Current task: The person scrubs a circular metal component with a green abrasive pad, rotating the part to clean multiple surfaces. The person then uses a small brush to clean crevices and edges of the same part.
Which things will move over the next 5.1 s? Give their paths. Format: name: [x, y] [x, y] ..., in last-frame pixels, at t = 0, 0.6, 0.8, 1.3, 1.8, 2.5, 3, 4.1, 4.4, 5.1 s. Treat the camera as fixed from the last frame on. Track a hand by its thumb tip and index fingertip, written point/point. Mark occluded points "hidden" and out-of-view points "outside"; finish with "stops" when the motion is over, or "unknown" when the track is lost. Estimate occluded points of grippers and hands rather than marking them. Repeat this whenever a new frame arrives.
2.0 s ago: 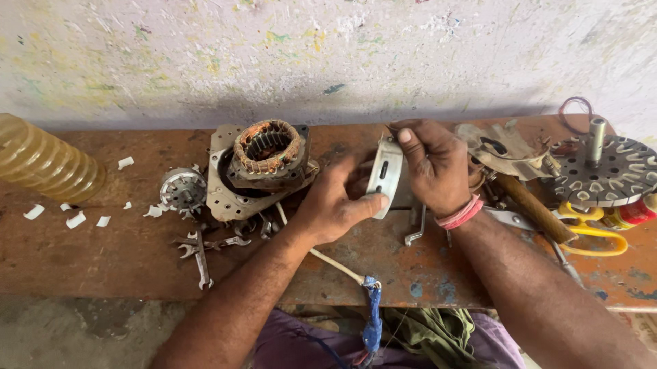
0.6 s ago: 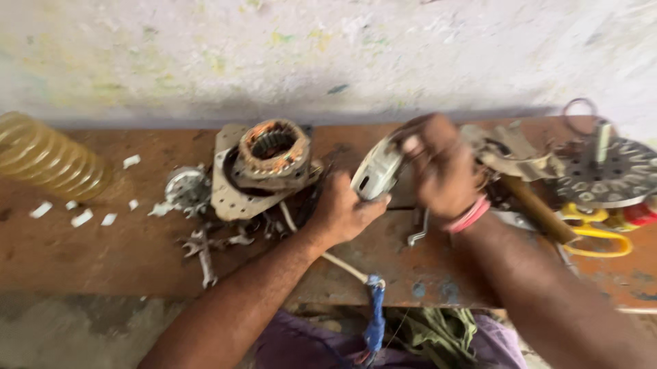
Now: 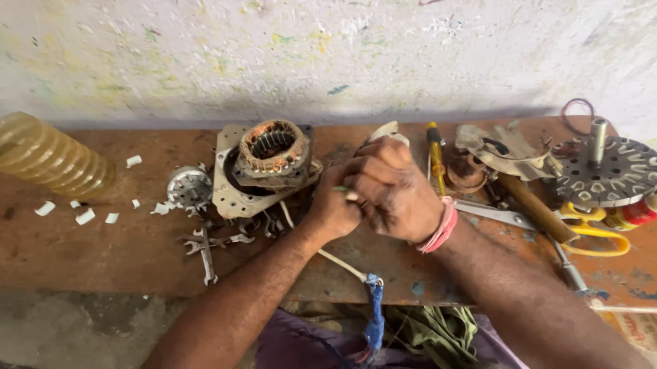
round silver metal motor cover: [382, 154] [376, 167] [380, 167] [375, 168] [370, 166] [380, 161] [377, 165] [368, 159] [364, 158] [370, 163]
green and brown abrasive pad: [345, 190] hidden hidden hidden hidden [405, 128] [403, 134] hidden hidden [383, 134]
left hand: [380, 195]/[380, 175] [380, 196]/[381, 179] [383, 197]/[380, 185] [382, 198]/[377, 182] [385, 201]/[380, 183] [381, 193]/[380, 177] [380, 193]/[380, 172] [377, 191]/[378, 173] [373, 184]/[374, 165] [379, 186]/[379, 174]
right hand: [358, 191]/[359, 182] [395, 151]/[384, 153] [396, 135]/[390, 140] [389, 146]/[387, 150] [377, 165]/[378, 164] [406, 128]/[403, 137] [406, 129]/[401, 137] [377, 156]/[378, 156] [392, 149]/[395, 152] [379, 142]/[374, 140]

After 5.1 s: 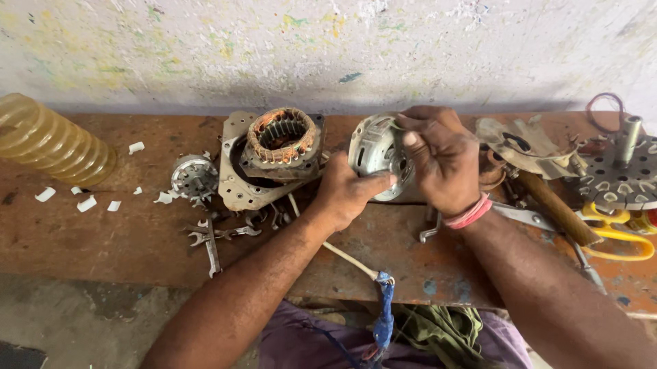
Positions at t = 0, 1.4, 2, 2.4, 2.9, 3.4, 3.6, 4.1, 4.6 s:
round silver metal motor cover: [381, 157] [379, 157] [379, 156] [378, 150] [394, 173] [396, 175] [394, 173] [390, 178] [384, 170]
green and brown abrasive pad: [397, 126] [394, 129] [398, 123] [355, 172] [461, 119] [467, 127] [463, 112] [421, 132] [407, 168]
left hand: [390, 180]/[390, 168] [390, 180]/[390, 166] [388, 180]/[390, 163] [385, 174]/[386, 159] [389, 172]/[394, 152] [405, 163]/[363, 128] [415, 194]/[370, 128] [395, 221]/[391, 127] [402, 213]/[368, 124]
right hand: [392, 135]/[387, 133] [392, 146]/[386, 140] [395, 137]/[392, 134] [378, 156]/[377, 151] [485, 95]/[473, 113] [468, 107]/[462, 111] [456, 113]/[460, 118] [422, 133]/[436, 119] [407, 164]/[422, 161]

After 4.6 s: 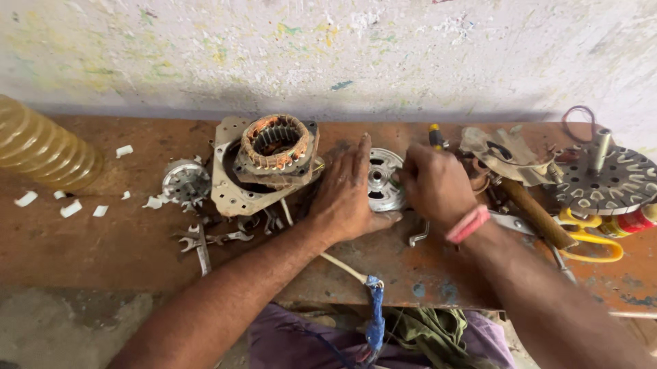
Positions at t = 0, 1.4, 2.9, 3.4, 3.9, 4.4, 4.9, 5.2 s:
round silver metal motor cover: [377, 180] [368, 189] [369, 184] [368, 184] [367, 184] [365, 184] [370, 187] [375, 194]
green and brown abrasive pad: [398, 179] [377, 164] [389, 183] [392, 187] [390, 185] [419, 133] [416, 145] [389, 175]
left hand: [393, 222]/[362, 137] [390, 230]/[357, 144] [390, 227]/[355, 140] [386, 227]/[354, 140] [387, 223]/[355, 139] [396, 223]/[359, 140] [382, 220]/[375, 141] [380, 181]/[381, 153]
right hand: [398, 176]/[412, 173] [379, 159]/[387, 157] [383, 167]/[388, 161] [385, 171]/[389, 159] [386, 174]/[391, 161] [426, 122]/[426, 122] [411, 147]/[415, 136] [388, 171]/[389, 160]

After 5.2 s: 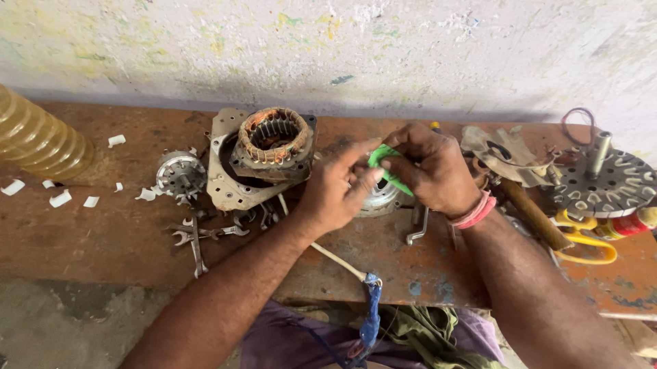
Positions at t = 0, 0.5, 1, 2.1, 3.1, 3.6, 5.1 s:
round silver metal motor cover: [376, 188] [376, 188] [376, 188] [369, 178] [365, 177] [364, 176] [371, 182]
green and brown abrasive pad: [389, 167] [390, 161] [381, 167] [395, 148] [398, 159] [400, 165] [387, 145]
left hand: [379, 173]/[381, 144] [373, 170]/[373, 150] [371, 166]/[370, 164] [395, 210]/[367, 138] [393, 211]/[368, 134] [385, 211]/[372, 133] [387, 218]/[376, 128]
right hand: [388, 163]/[389, 152] [381, 177]/[378, 149] [382, 178]/[380, 170] [395, 147]/[401, 145] [396, 154]/[405, 163] [400, 165]/[409, 164] [391, 151]/[395, 148]

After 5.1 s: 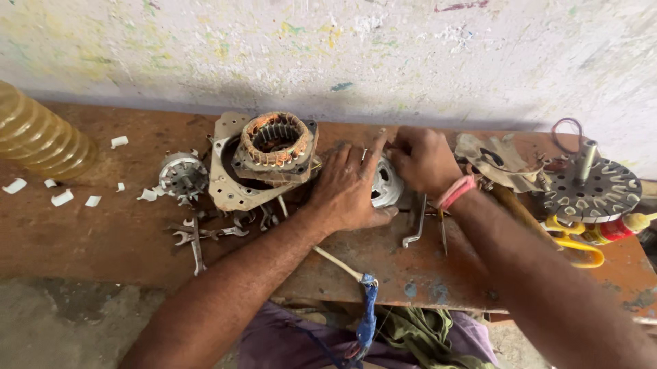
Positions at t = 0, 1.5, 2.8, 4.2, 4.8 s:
green and brown abrasive pad: [389, 147] [399, 175] hidden hidden hidden
left hand: [388, 218]/[380, 130] [381, 218]/[395, 132] [378, 217]/[395, 131] [385, 219]/[386, 137] [387, 214]/[388, 132]
right hand: [394, 152]/[397, 149] [404, 179]/[412, 178] [397, 155]/[398, 150] [400, 165]/[407, 165] [397, 154]/[403, 151]

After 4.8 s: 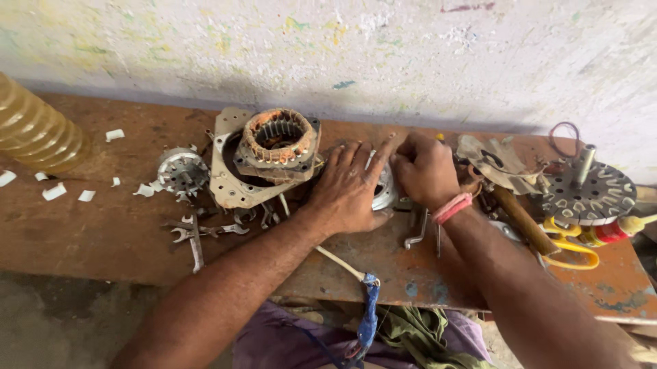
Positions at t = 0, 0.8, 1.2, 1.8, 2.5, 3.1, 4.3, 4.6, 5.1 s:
green and brown abrasive pad: hidden hidden hidden hidden hidden hidden [389, 170] [391, 173] [396, 190]
left hand: [386, 215]/[388, 134] [381, 221]/[385, 138] [382, 221]/[387, 138] [384, 218]/[377, 132] [375, 219]/[377, 132] [379, 217]/[376, 129] [374, 177]/[394, 159] [388, 187]/[387, 151] [387, 192]/[385, 187]
right hand: [396, 156]/[402, 153] [398, 161]/[404, 162] [400, 172]/[407, 171] [392, 162]/[399, 159] [391, 177]/[401, 178] [391, 167]/[398, 164] [404, 186]/[397, 176] [399, 188]/[393, 175] [389, 205]/[393, 191]

